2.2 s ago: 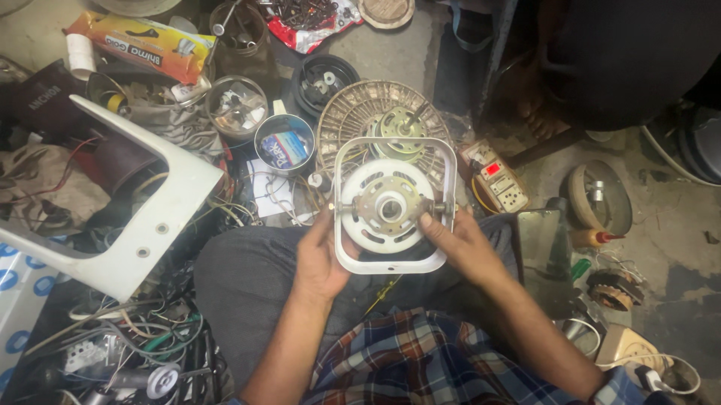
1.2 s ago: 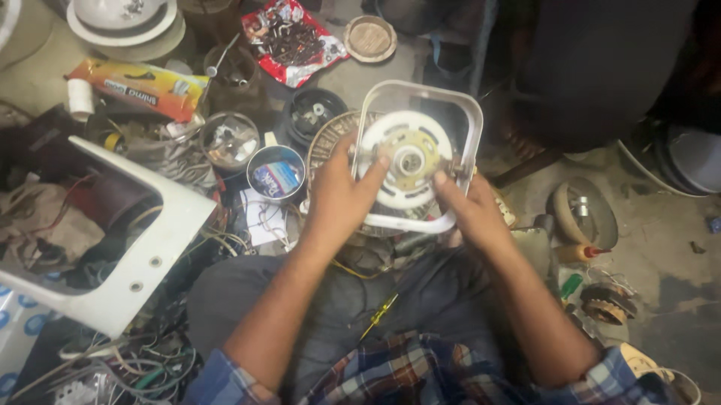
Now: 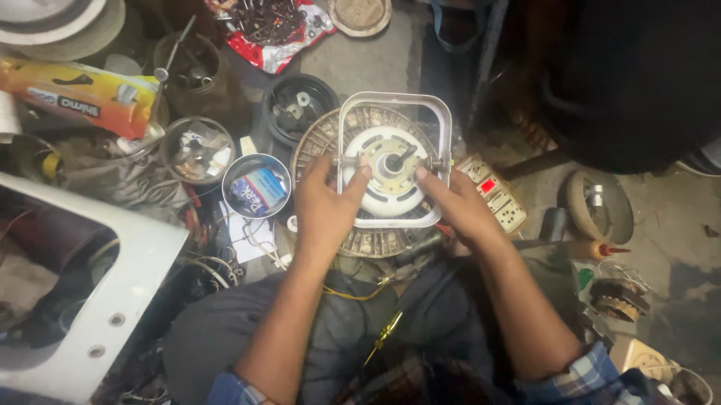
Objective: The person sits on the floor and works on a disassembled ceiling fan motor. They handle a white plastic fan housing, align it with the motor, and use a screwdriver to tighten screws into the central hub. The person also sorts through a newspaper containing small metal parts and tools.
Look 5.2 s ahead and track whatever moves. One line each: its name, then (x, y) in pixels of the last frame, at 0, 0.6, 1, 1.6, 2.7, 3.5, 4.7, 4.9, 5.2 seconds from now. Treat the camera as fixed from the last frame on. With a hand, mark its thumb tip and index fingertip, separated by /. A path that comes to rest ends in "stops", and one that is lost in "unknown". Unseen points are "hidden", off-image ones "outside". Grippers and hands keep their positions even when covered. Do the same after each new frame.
white fan motor housing with square bracket: (392, 164) (395, 164) (399, 167) (399, 168) (398, 160) (398, 160) (402, 170) stops
left hand: (365, 170)/(336, 151) (362, 166)/(338, 163) (344, 164)/(343, 165) (342, 179)/(346, 164) (299, 178)/(298, 160) (384, 285)/(398, 282) (385, 228)/(353, 135) (386, 223)/(355, 140) (385, 221)/(356, 145)
right hand: (421, 174)/(414, 179) (425, 180)/(436, 152) (430, 188)/(437, 162) (452, 183)/(442, 162) (438, 237)/(429, 228) (572, 309)/(574, 287) (435, 185)/(428, 147) (436, 180)/(430, 157) (442, 180)/(436, 157)

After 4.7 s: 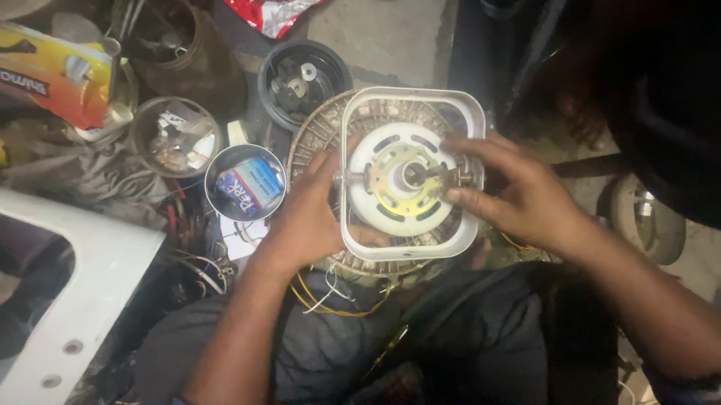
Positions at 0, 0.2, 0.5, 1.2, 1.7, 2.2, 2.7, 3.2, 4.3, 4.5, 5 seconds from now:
white fan motor housing with square bracket: (411, 175) (413, 174) (417, 178) (417, 185) (416, 186) (415, 184) (412, 183) (429, 178) (408, 184) stops
left hand: (385, 248)/(355, 130) (387, 242)/(357, 136) (386, 238)/(358, 142) (370, 238)/(367, 142) (373, 239)/(369, 154) (373, 235)/(367, 150) (355, 220)/(363, 160) (348, 206)/(353, 142) (345, 205)/(346, 145) (343, 207)/(348, 144) (339, 212)/(349, 142)
right hand: (451, 202)/(446, 151) (453, 195)/(448, 165) (460, 196)/(455, 165) (462, 181)/(448, 160) (459, 167)/(438, 152) (452, 164)/(434, 147) (448, 170)/(433, 148) (477, 155)/(462, 143) (449, 181)/(443, 153) stops

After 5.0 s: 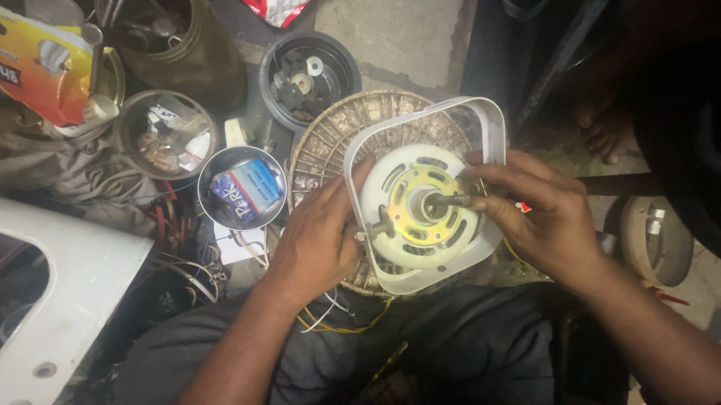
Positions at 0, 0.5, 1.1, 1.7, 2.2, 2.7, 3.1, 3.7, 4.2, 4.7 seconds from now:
white fan motor housing with square bracket: (427, 201) (426, 201) (427, 201) (428, 184) (428, 184) (428, 184) (434, 190) stops
left hand: (349, 227)/(368, 154) (347, 227)/(368, 154) (347, 228)/(364, 152) (383, 339)/(381, 279) (403, 357)/(418, 291) (316, 218)/(329, 200) (378, 257)/(350, 167) (384, 262)/(360, 167) stops
right hand: (469, 208)/(467, 174) (471, 210)/(468, 173) (471, 219)/(470, 169) (446, 352)/(440, 320) (426, 372)/(428, 358) (516, 209)/(519, 190) (483, 199)/(486, 177) (471, 202)/(473, 182) stops

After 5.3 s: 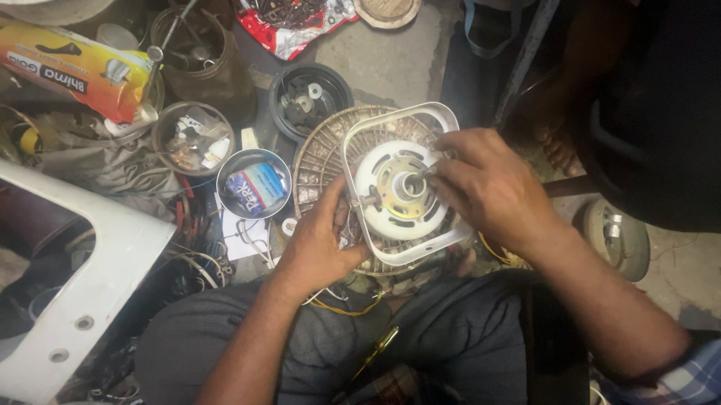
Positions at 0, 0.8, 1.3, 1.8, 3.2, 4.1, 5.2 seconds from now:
left hand: (373, 246)/(348, 169) (387, 248)/(347, 166) (360, 238)/(343, 171) (382, 211)/(352, 183) (381, 196)/(352, 168) (376, 208)/(335, 169) (377, 199)/(352, 158)
right hand: (430, 188)/(436, 172) (432, 187)/(437, 177) (483, 151)/(487, 143) (445, 185)/(432, 183) (456, 166)/(440, 169) (443, 183)/(425, 172) (440, 190)/(438, 175)

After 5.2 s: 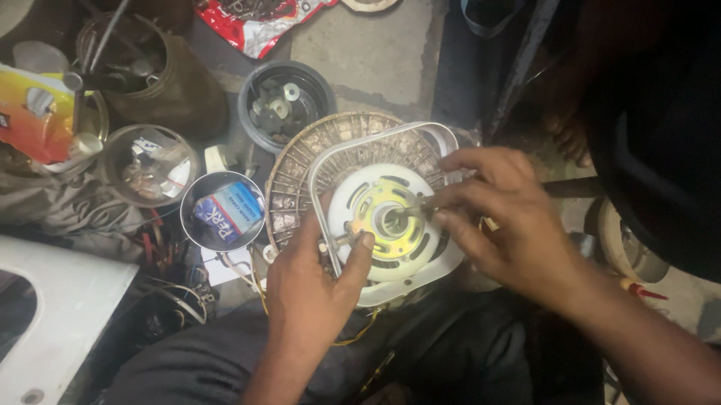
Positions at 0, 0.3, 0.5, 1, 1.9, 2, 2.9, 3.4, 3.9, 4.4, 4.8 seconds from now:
right hand: (442, 225)/(438, 207) (432, 229)/(431, 208) (435, 231)/(429, 210) (429, 227)/(427, 210) (426, 226)/(425, 207) (423, 226)/(422, 204) (424, 223)/(426, 205) (426, 227)/(421, 208) (421, 227)/(425, 208) (431, 226)/(421, 205) (443, 232)/(423, 206)

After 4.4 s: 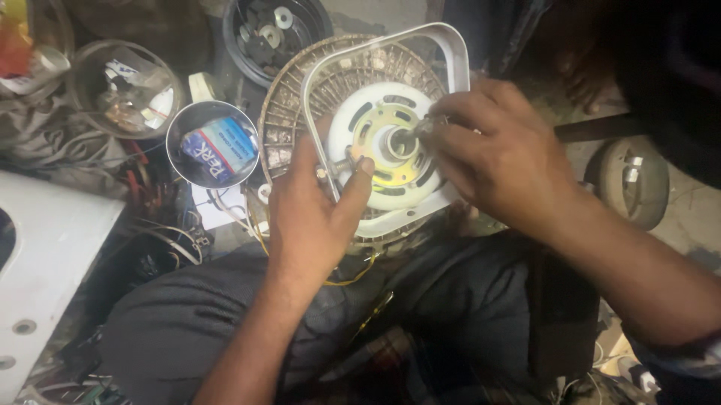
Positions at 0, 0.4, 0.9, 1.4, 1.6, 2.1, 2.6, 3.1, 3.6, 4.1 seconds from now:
white fan motor housing with square bracket: (394, 137) (398, 142) (398, 144) (398, 147) (400, 147) (400, 147) (407, 140) (420, 140) (415, 144) (413, 144)
yellow tester screwdriver: (373, 314) (373, 314) (373, 314) (373, 314) (373, 314) (373, 314) (416, 283) (479, 238) (584, 163) (500, 122)
left hand: (366, 168)/(332, 120) (370, 168)/(336, 120) (371, 170)/(340, 131) (372, 170)/(338, 127) (371, 171)/(338, 130) (371, 172)/(336, 129) (382, 164)/(347, 128) (356, 160)/(332, 111) (367, 159)/(343, 116) (357, 155)/(348, 117)
right hand: (436, 156)/(427, 133) (448, 165)/(429, 136) (434, 150)/(434, 130) (432, 156)/(432, 134) (429, 154)/(437, 134) (427, 153)/(433, 127) (373, 349)/(362, 340) (393, 333)/(390, 319) (567, 183)/(578, 131) (516, 122)/(567, 62)

